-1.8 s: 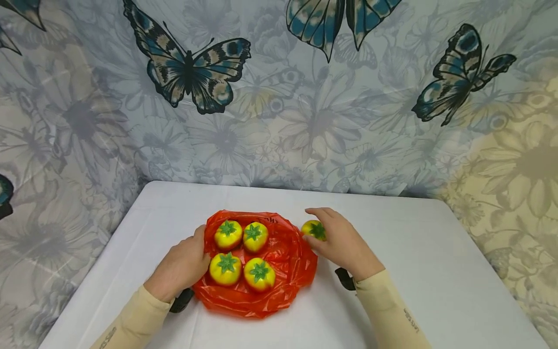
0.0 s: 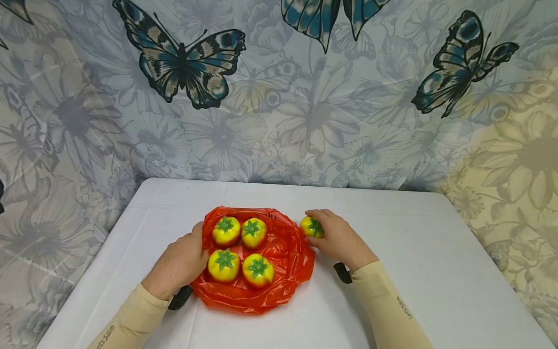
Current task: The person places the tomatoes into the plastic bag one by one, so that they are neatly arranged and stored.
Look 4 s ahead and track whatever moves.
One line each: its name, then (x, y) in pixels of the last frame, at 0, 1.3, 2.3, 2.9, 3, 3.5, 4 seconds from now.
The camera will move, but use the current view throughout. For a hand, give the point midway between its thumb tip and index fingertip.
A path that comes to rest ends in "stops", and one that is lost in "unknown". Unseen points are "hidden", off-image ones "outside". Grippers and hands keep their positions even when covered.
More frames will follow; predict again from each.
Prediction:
yellow tomato with green leaves: (311, 228) (304, 223) (279, 236) (274, 242) stops
right hand: (314, 227) (304, 222) (278, 238) (273, 244) (274, 244) stops

